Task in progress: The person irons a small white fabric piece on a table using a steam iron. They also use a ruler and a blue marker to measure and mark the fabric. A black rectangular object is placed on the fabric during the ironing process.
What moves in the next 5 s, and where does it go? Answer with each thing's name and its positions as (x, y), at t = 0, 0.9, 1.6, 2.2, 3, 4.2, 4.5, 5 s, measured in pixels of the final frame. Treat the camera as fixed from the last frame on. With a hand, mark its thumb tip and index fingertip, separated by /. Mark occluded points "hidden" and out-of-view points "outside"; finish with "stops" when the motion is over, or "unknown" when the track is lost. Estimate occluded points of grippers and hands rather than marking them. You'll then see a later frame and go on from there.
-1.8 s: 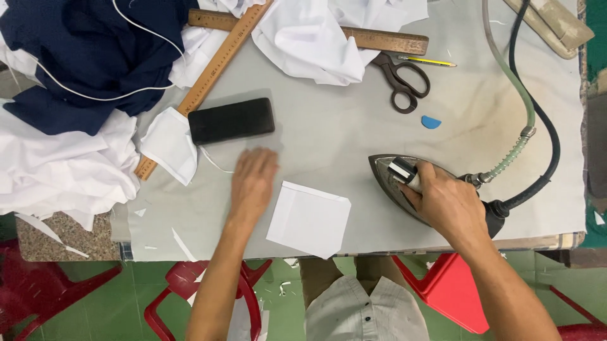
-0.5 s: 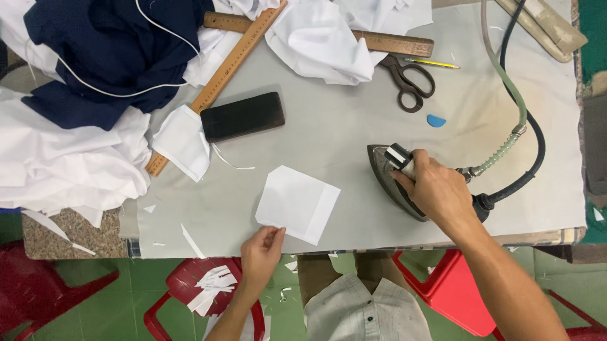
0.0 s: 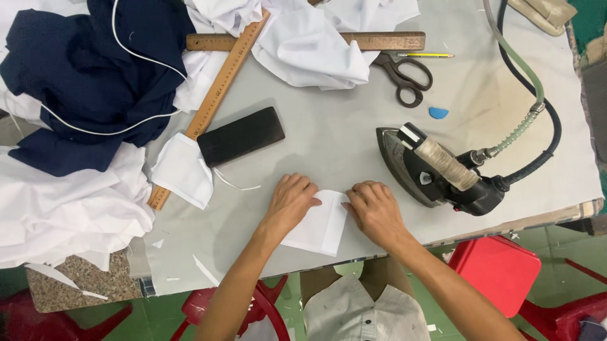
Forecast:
small white fabric pocket piece: (318, 224) (294, 223) (293, 222) (292, 222) stops
steam iron: (438, 172) (438, 172) (424, 169) (411, 211) (403, 214) (382, 207) stops
left hand: (317, 201)/(314, 188) (341, 233)/(328, 206) (346, 239)/(330, 208) (347, 240)/(331, 208) (338, 240)/(323, 208) (324, 228)/(307, 200) stops
right hand: (347, 205)/(350, 192) (374, 223)/(364, 204) (403, 162)/(414, 135) (389, 228)/(397, 200) (381, 235)/(381, 205) (398, 247)/(387, 217) (400, 247)/(386, 218) (411, 249)/(388, 218)

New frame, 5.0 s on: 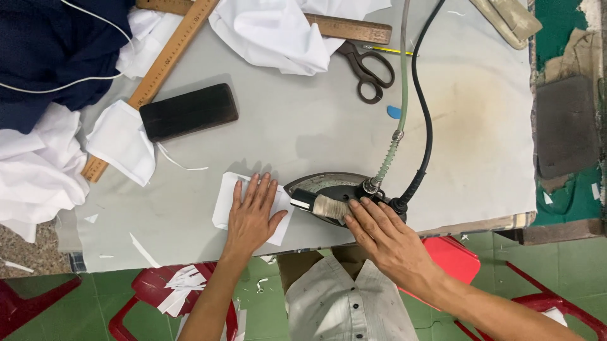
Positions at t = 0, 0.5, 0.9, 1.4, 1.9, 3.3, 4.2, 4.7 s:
steam iron: (343, 201) (346, 197) (344, 194) (347, 193) (341, 189) (319, 181) (298, 172) (306, 169)
black rectangular block: (189, 112) (189, 112) (189, 112) (189, 112) (189, 112) (189, 112) (189, 112) (221, 95)
left hand: (287, 211)/(273, 181) (283, 212)/(273, 183) (282, 213)/(273, 184) (279, 212)/(268, 182) (276, 212)/(264, 182) (268, 209)/(251, 180) (243, 172)/(223, 147) (249, 110)/(238, 81)
right hand: (370, 244)/(350, 212) (378, 241)/(354, 209) (320, 221)/(323, 186) (315, 214)/(325, 188) (307, 211)/(321, 186) (285, 205)/(297, 175) (267, 186)/(287, 167) (266, 181)/(289, 168)

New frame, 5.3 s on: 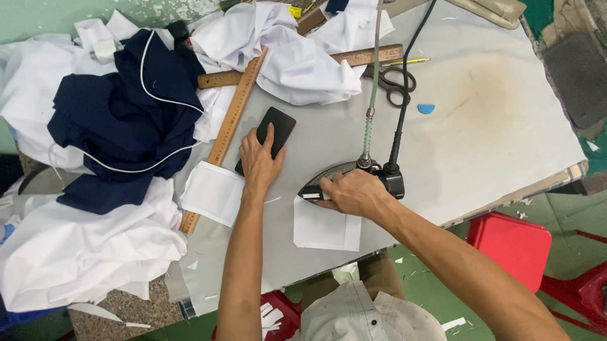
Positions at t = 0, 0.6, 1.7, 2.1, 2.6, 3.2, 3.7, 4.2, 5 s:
steam iron: (351, 187) (325, 183) (327, 182) (344, 187) (411, 168) (395, 152) stops
black rectangular block: (267, 141) (227, 243) (237, 238) (254, 205) (303, 195) stops
left hand: (284, 150)/(270, 126) (252, 235)/(228, 226) (266, 231)/(240, 219) (266, 216)/(271, 182) (299, 219)/(321, 181) (299, 221)/(319, 183) stops
right hand: (319, 204)/(334, 186) (298, 200)/(301, 176) (303, 193)/(312, 177) (320, 203)/(325, 184) (391, 177)/(401, 152) (411, 184)/(398, 146) (376, 157)/(380, 128) stops

